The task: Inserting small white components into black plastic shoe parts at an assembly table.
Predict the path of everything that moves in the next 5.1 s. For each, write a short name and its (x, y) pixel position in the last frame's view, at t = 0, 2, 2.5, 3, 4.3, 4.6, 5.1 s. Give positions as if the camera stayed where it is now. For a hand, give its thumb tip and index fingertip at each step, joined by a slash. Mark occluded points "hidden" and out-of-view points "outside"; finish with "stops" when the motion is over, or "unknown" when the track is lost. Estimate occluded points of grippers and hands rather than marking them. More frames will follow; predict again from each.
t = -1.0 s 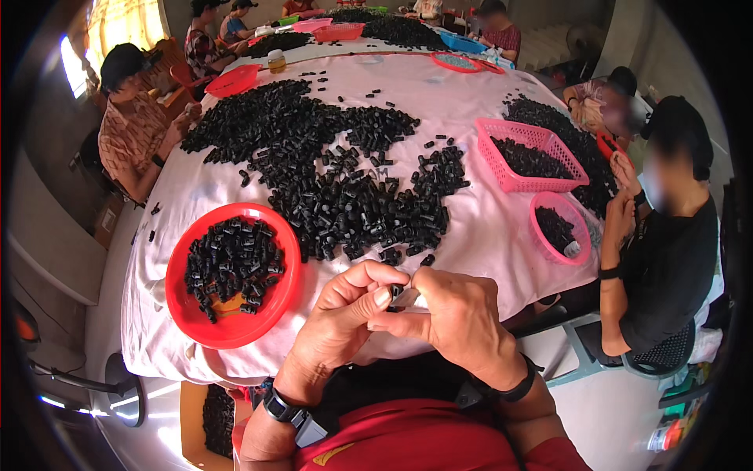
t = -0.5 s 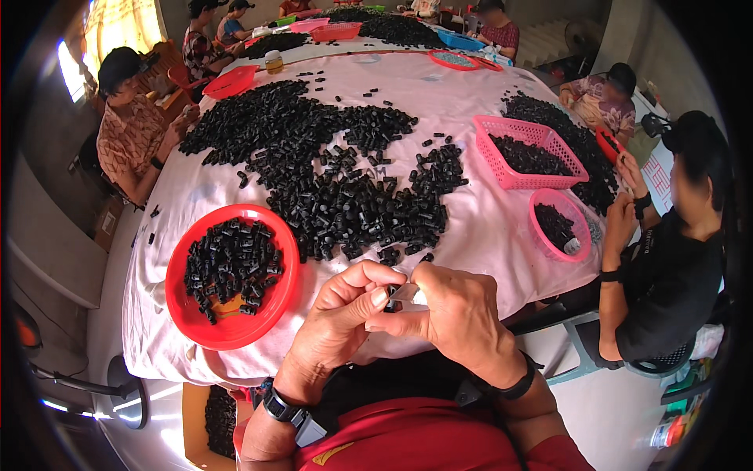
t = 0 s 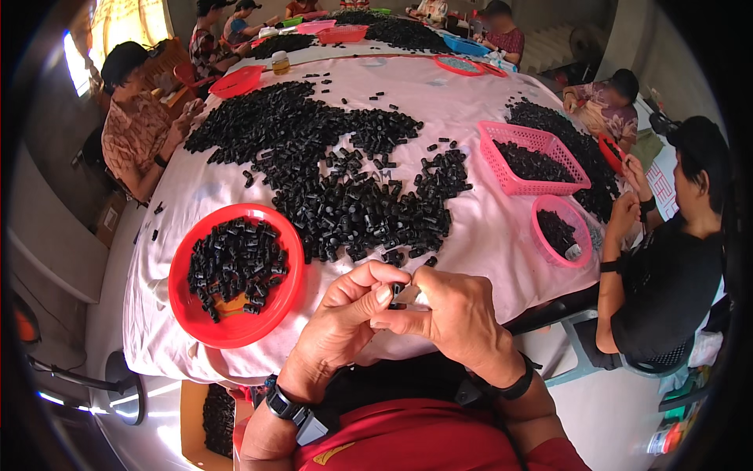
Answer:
small white-handled knife: (416, 297) hidden hidden (513, 305) (432, 306) (446, 281) (435, 294)
small black plastic part: hidden (418, 253) (396, 257) (388, 261) (397, 290) (408, 292) (402, 284)
left hand: (387, 288)/(402, 277) (240, 250)/(235, 235) (389, 263)/(392, 252) (393, 270)/(392, 257) (380, 287)/(396, 276) (385, 288)/(401, 280) (381, 287)/(402, 270)

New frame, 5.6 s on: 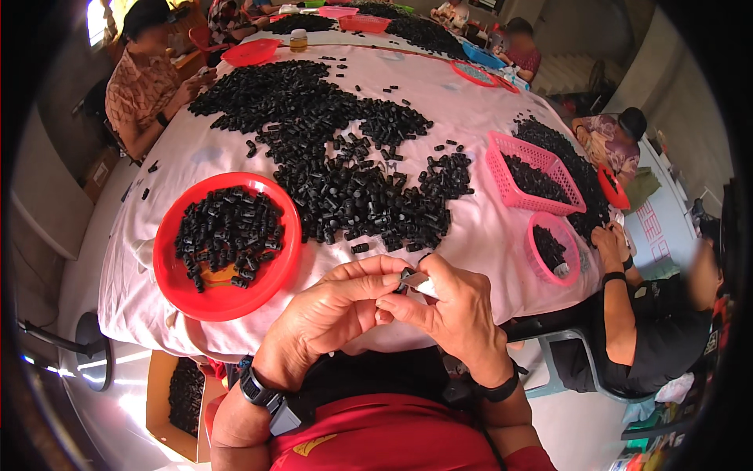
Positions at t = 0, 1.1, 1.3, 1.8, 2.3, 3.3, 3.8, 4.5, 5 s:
small white-handled knife: (424, 285) (420, 282) (421, 282) (424, 281) (423, 280) (442, 289) (439, 290) (429, 286) (428, 286)
left hand: (391, 277)/(408, 265) (385, 272)/(400, 265) (386, 271)/(400, 264) (390, 271)/(404, 264) (387, 274)/(400, 262) (378, 260)/(399, 255) (381, 267)/(400, 254) (392, 273)/(416, 265) (393, 273)/(417, 263)
right hand: (384, 300)/(414, 276) (382, 297)/(421, 280) (385, 296)/(415, 270) (383, 296)/(421, 277) (386, 294)/(421, 275) (412, 288)/(414, 257) (394, 295)/(421, 274) (385, 300)/(422, 277) (384, 300)/(422, 278)

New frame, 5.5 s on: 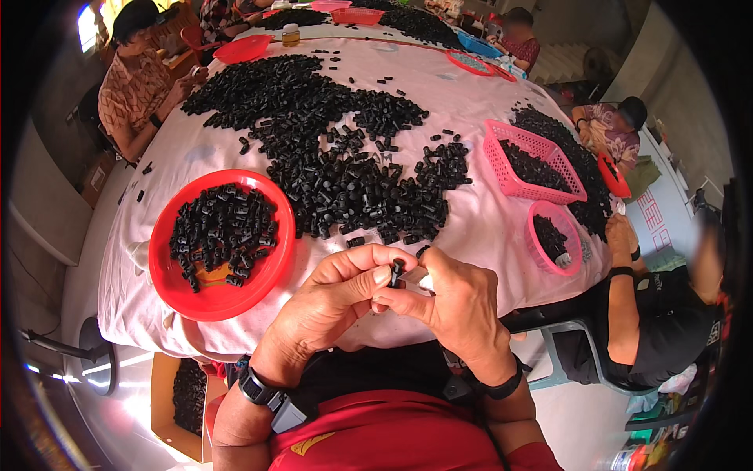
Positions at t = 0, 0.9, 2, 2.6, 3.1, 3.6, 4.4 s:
small white-handled knife: (424, 280) (424, 280) (434, 292) (433, 287) (424, 281) stops
left hand: (386, 269)/(411, 260) (387, 270)/(410, 261) (376, 262)/(394, 251) (378, 262)/(400, 254) (386, 269)/(412, 256) (385, 268)/(411, 255) (384, 269)/(410, 263)
right hand: (381, 294)/(422, 274) (379, 294)/(423, 275) (397, 293)/(402, 259) (384, 295)/(415, 275) (375, 303)/(416, 271) (375, 302)/(419, 271) (374, 300)/(420, 279)

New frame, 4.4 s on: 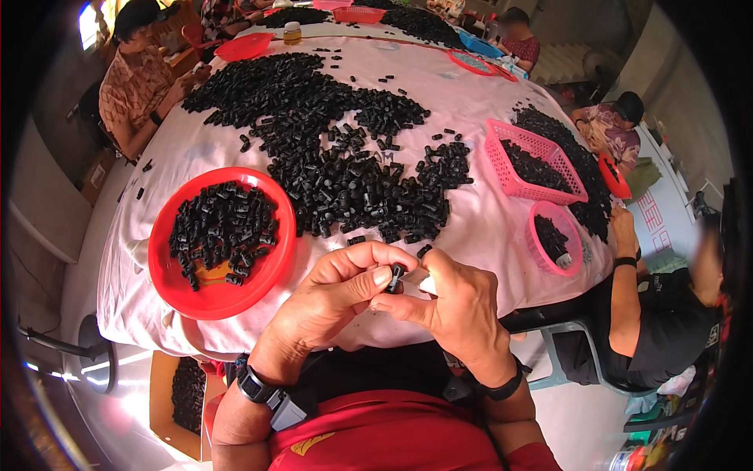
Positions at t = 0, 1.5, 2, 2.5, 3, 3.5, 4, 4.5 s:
small white-handled knife: (426, 284) (435, 252) (432, 260) (439, 269) (446, 274) (451, 276) (446, 278) (429, 279)
small black plastic part: (424, 250) (423, 251) (398, 257) (391, 259) (400, 264) (397, 272) stops
left hand: (387, 269)/(413, 263) (298, 210)/(315, 205) (373, 248)/(388, 255) (373, 254)/(392, 248) (383, 269)/(397, 252) (383, 263)/(402, 256) stops
right hand: (376, 300)/(422, 279) (427, 259)/(437, 242) (410, 258)/(416, 251) (408, 264)/(410, 246) (410, 270)/(409, 250) (412, 272)/(407, 253) (409, 276)/(411, 250) (379, 299)/(419, 270)

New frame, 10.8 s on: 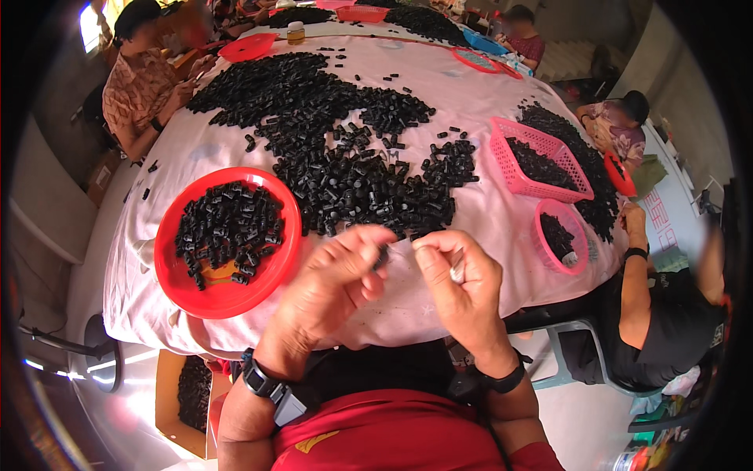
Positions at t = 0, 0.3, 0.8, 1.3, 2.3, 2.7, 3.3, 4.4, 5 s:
small white-handled knife: (458, 272) (458, 261) (445, 263) (430, 279) (456, 273) (449, 279) (432, 278) stops
small black plastic part: (361, 239) (361, 239) (365, 241) (385, 269) (406, 274) (398, 268) (404, 274) stops
left hand: (360, 239)/(380, 231) (217, 196)/(238, 184) (369, 248)/(372, 234) (377, 254)/(403, 253) (389, 267)/(407, 262) (384, 267)/(403, 259) (387, 268)/(405, 258) stops
right hand: (422, 254)/(421, 249) (425, 243)/(425, 241) (414, 252)/(419, 249) (383, 290)/(409, 266) (420, 263)/(422, 263) (401, 285)/(427, 267) (384, 299)/(427, 270) (384, 295)/(429, 277) (384, 300)/(431, 279)

